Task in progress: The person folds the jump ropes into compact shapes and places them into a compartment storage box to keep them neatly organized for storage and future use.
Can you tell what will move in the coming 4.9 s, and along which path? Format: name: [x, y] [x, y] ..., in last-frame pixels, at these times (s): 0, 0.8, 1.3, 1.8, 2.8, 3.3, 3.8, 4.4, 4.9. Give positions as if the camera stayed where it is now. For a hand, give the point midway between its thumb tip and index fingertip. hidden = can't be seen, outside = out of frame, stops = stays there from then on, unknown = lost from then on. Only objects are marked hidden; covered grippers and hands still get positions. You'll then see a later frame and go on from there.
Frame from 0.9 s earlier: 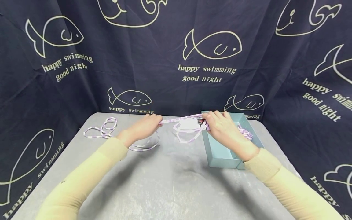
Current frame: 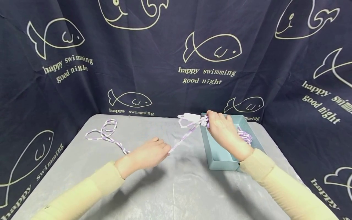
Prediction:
purple and white jump rope: [200, 121] [196, 128] [191, 135] [190, 141] [187, 150] [195, 149] [200, 136] [202, 112] [206, 107]
left hand: [170, 155] [177, 147] [179, 122] [173, 113] [173, 118] [167, 120] [167, 134] [170, 142] [171, 148]
right hand: [213, 119] [212, 125] [205, 129] [203, 132] [199, 140] [205, 141] [207, 131] [213, 114] [220, 111]

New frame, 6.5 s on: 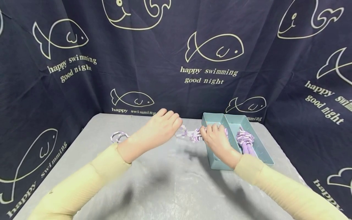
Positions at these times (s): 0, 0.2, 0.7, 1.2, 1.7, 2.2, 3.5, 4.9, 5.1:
purple and white jump rope: [195, 135] [191, 142] [187, 151] [187, 159] [191, 164] [198, 151] [211, 109] [202, 126] [201, 128]
left hand: [179, 122] [179, 116] [174, 109] [176, 114] [174, 117] [166, 120] [172, 148] [174, 135] [176, 130]
right hand: [210, 131] [205, 136] [200, 142] [197, 146] [197, 149] [209, 139] [225, 112] [217, 124] [217, 126]

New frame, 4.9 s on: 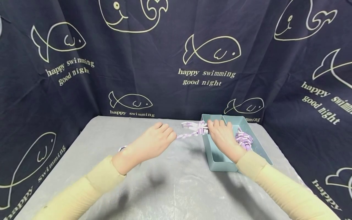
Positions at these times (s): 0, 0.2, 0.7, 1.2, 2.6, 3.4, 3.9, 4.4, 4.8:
purple and white jump rope: [201, 128] [200, 130] [198, 135] [190, 148] [199, 140] [213, 118] [213, 107] [207, 110] [199, 115]
left hand: [173, 137] [174, 132] [180, 118] [180, 109] [170, 122] [169, 135] [175, 142] [182, 153] [189, 153]
right hand: [216, 125] [215, 127] [212, 129] [202, 138] [210, 133] [222, 120] [223, 113] [221, 113] [216, 113]

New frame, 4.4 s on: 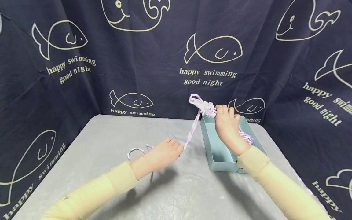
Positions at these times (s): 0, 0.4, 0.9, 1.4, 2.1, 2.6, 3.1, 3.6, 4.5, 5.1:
purple and white jump rope: [208, 109] [200, 114] [195, 125] [187, 143] [188, 152] [187, 158] [193, 148] [201, 129] [212, 106] [207, 114]
left hand: [182, 152] [190, 152] [190, 141] [186, 128] [175, 118] [168, 118] [165, 122] [169, 130] [174, 143] [181, 151]
right hand: [222, 113] [217, 113] [210, 122] [200, 136] [197, 140] [196, 143] [204, 134] [215, 124] [226, 111] [223, 117]

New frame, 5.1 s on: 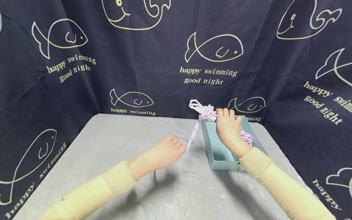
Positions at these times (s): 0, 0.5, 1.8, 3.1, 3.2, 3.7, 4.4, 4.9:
purple and white jump rope: [207, 113] [201, 120] [188, 147] [200, 140] [201, 140] [204, 128] [204, 117] [204, 114]
left hand: [182, 150] [191, 148] [179, 121] [164, 117] [165, 117] [166, 122] [175, 136] [183, 139]
right hand: [224, 116] [219, 123] [202, 138] [215, 133] [215, 132] [217, 128] [217, 122] [217, 120]

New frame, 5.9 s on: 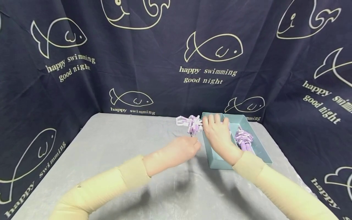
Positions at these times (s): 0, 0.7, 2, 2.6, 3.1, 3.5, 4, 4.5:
purple and white jump rope: [194, 125] [187, 140] [192, 142] [192, 142] [192, 146] stops
left hand: [198, 147] [194, 131] [190, 136] [193, 136] [191, 141] [191, 140] [189, 138] [190, 137]
right hand: [212, 122] [201, 132] [206, 133] [206, 132] [206, 132] [205, 135] stops

